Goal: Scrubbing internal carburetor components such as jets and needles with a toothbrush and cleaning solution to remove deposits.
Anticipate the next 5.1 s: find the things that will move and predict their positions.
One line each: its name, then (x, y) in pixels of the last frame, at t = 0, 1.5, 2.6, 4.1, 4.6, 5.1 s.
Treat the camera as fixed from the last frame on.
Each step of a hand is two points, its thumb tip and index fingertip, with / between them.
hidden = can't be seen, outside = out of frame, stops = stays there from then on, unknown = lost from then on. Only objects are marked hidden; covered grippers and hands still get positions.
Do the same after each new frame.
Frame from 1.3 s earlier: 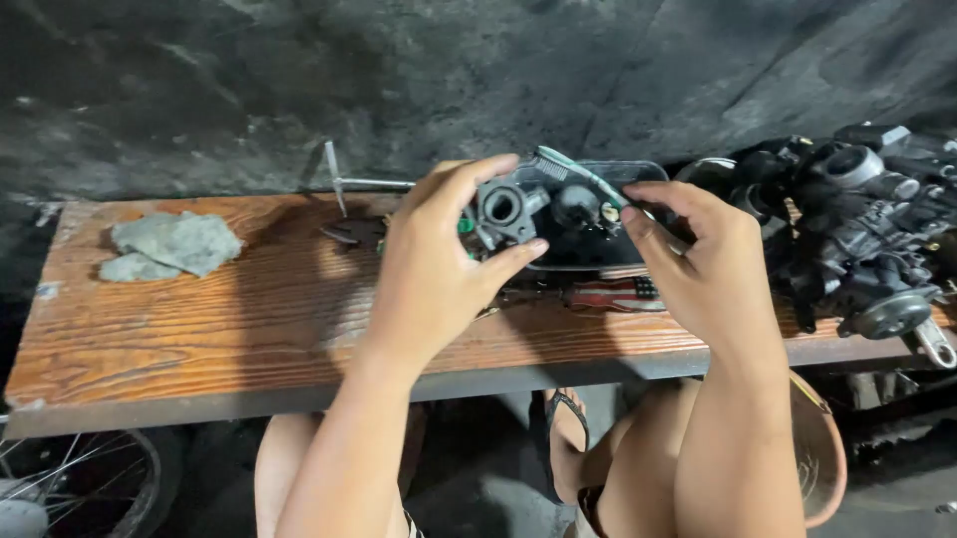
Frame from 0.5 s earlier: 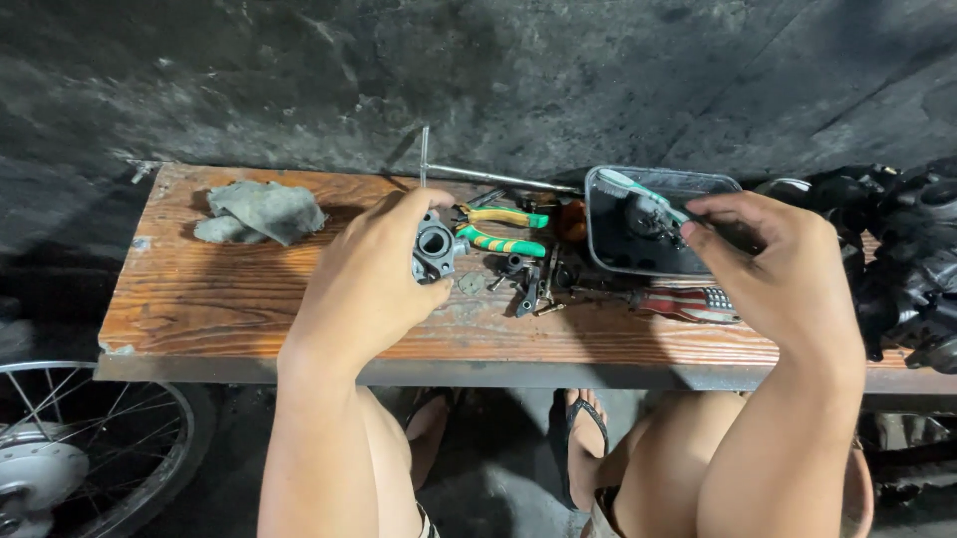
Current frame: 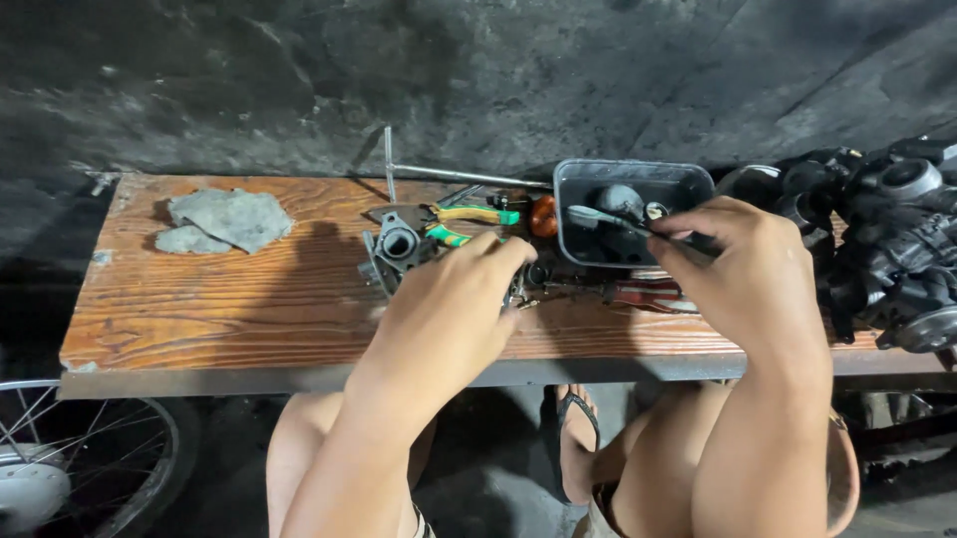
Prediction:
green and white toothbrush: (640, 230) (697, 204) (698, 198) (684, 211) (689, 214) (694, 218)
small black metal lever: hidden (594, 183) (594, 180) (599, 195) (606, 183) (602, 204)
left hand: (500, 316)/(521, 265) (602, 199)/(579, 201) (591, 189)/(576, 188) (624, 203)/(625, 185) (616, 204)/(623, 187) (627, 215)/(617, 170)
right hand: (656, 242)/(656, 232) (721, 226)/(724, 211) (710, 211)/(711, 195) (701, 225)/(702, 208) (705, 227)/(710, 216) (712, 230)/(716, 220)

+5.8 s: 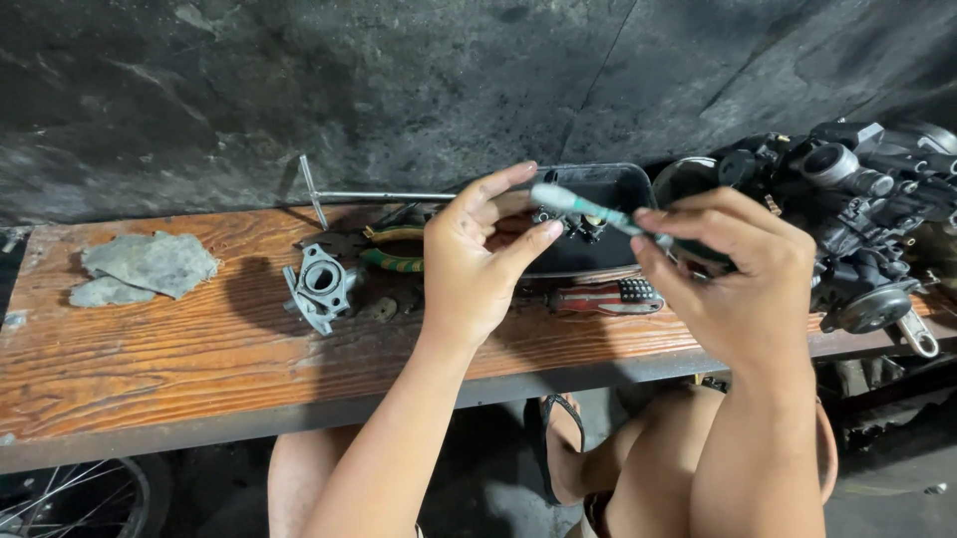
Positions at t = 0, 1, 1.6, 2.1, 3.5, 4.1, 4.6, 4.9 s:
green and white toothbrush: (622, 221) (627, 224) (624, 222) (633, 206) (579, 234) (583, 243) (589, 230) (631, 213)
small black metal lever: (538, 218) (547, 195) (525, 194) (540, 211) hidden hidden hidden hidden
black ribbed cylindrical cap: hidden hidden hidden hidden (429, 283) (462, 264) (495, 245) (533, 213)
left hand: (560, 227)/(536, 169) (563, 230)/(538, 165) (552, 223)/(528, 169) (538, 229)/(535, 180) (385, 341)/(426, 340) (409, 292)/(419, 303) (494, 266)/(481, 246) (544, 236)/(516, 220)
right hand: (636, 234)/(640, 219) (646, 235)/(646, 221) (639, 234)/(639, 217) (644, 216)/(644, 202) (596, 243)/(592, 231) (601, 252)/(594, 239) (607, 238)/(602, 224) (653, 226)/(652, 221)

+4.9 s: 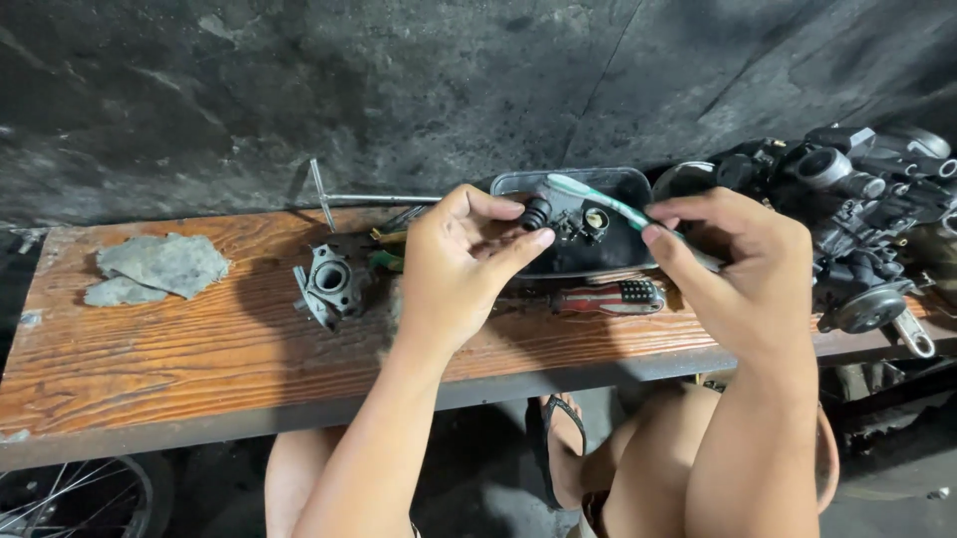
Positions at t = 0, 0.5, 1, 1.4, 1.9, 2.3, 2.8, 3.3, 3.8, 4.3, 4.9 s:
green and white toothbrush: (631, 214) (632, 218) (626, 226) (611, 237) (631, 232) (597, 250) (637, 226) (634, 225) (639, 210) stops
black ribbed cylindrical cap: (535, 214) (543, 216) (550, 218) (564, 216) (564, 207) (547, 203) (543, 209) (546, 205) (550, 200) (550, 199) (552, 210)
left hand: (547, 236)/(519, 220) (573, 225)/(552, 180) (563, 225)/(553, 180) (569, 239)/(562, 186) (565, 233)/(564, 194) (556, 216)/(555, 191) (556, 225)/(539, 170) (543, 222)/(551, 173) (544, 218)/(556, 177) (544, 219)/(545, 167) (562, 226)/(544, 179)
right hand: (652, 226)/(651, 222) (645, 227)/(648, 216) (636, 234)/(640, 222) (621, 242)/(622, 230) (638, 242)/(643, 227) (608, 252)/(599, 244) (653, 231)/(652, 224) (647, 233)/(650, 222) (653, 216)/(655, 206) (659, 215)/(663, 200) (659, 217)/(663, 205)

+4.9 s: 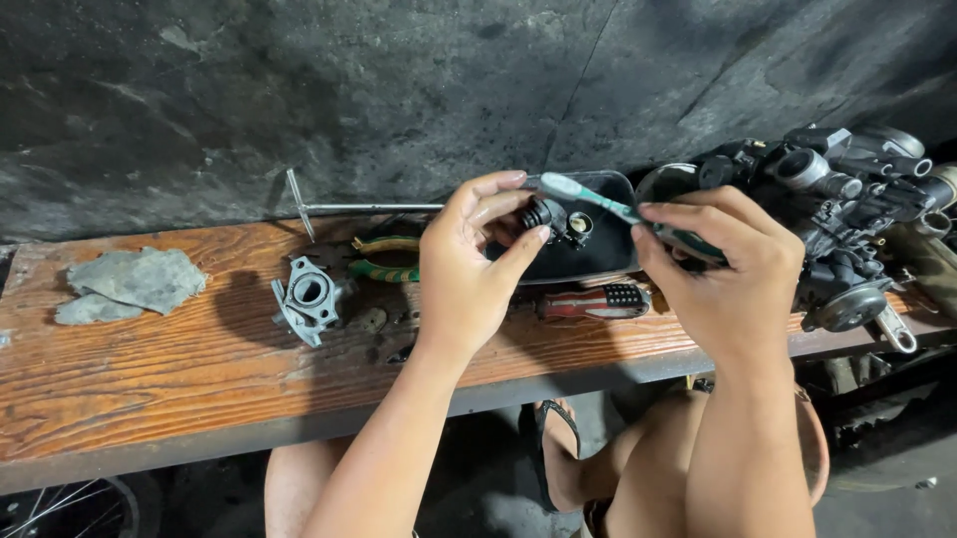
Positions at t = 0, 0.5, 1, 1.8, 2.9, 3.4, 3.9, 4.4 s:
green and white toothbrush: (625, 212) (611, 230) (628, 230) (639, 213) (629, 224) (598, 228) (580, 232) (583, 232)
black ribbed cylindrical cap: (535, 215) (537, 226) (540, 226) (545, 221) (547, 222) (436, 294) hidden hidden
left hand: (545, 231)/(526, 184) (556, 233)/(536, 186) (559, 239)/(543, 195) (553, 237)/(550, 192) (557, 241)/(542, 216) (432, 308)/(438, 283) (360, 352)/(390, 326) (447, 335)/(428, 335)
right hand: (642, 221)/(646, 209) (620, 236)/(628, 225) (640, 239)/(644, 224) (658, 224)/(657, 214) (645, 232)/(646, 221) (615, 235)/(617, 229) (600, 241)/(601, 231) (600, 240)/(598, 230)

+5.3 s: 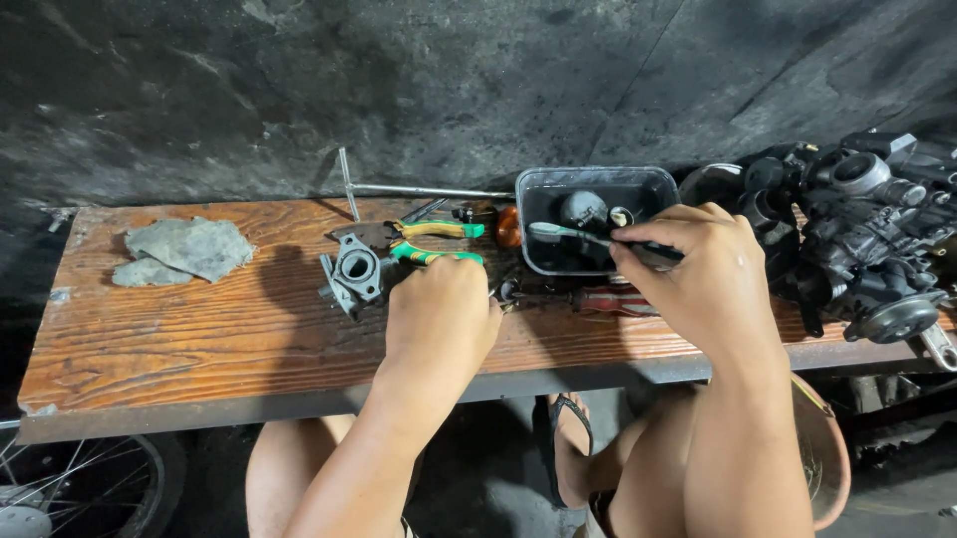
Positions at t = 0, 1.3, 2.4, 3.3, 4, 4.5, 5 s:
green and white toothbrush: (604, 242) (665, 205) (640, 233) (648, 222) (651, 221) (637, 226) (611, 232)
long metal bolt: hidden (577, 201) (573, 180) (590, 184) (563, 189) (546, 253) (529, 314)
left hand: (477, 301)/(467, 312) (579, 221)/(567, 227) (578, 231)/(559, 242) (574, 215)/(555, 224) (553, 212)/(555, 203) (523, 268)/(519, 265) (508, 340)/(505, 337)
right hand: (619, 249)/(619, 240) (677, 215)/(681, 206) (654, 247)/(658, 233) (664, 235)/(669, 222) (663, 230)/(667, 222) (654, 236)/(655, 223) (631, 242)/(632, 229)

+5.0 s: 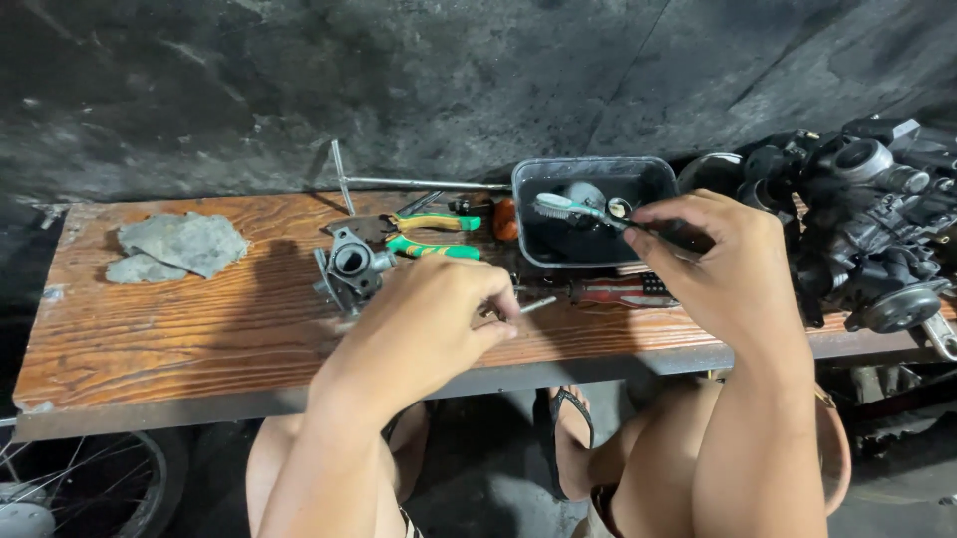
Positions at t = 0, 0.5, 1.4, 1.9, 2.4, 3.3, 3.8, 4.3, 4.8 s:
green and white toothbrush: (613, 223) (612, 227) (612, 236) (635, 218) (667, 205) (655, 227) (661, 222) (677, 224) (681, 221)
small brass jet: hidden hidden hidden (546, 232) (574, 207) (569, 194) (574, 190) (589, 197) (589, 197)
left hand: (509, 333)/(507, 330) (482, 330)/(506, 337) (455, 311)/(472, 322) (545, 242)/(539, 244) (568, 217)/(558, 177) (576, 205)/(580, 187) (583, 206)/(584, 193) (589, 210)/(591, 195) (589, 211)/(589, 194)
right hand: (633, 233)/(634, 220) (629, 235)/(631, 222) (626, 242)/(627, 239) (649, 229)/(655, 215) (679, 215)/(688, 204) (664, 237)/(666, 222) (671, 235)/(674, 221) (687, 235)/(692, 222) (696, 232)/(701, 220)

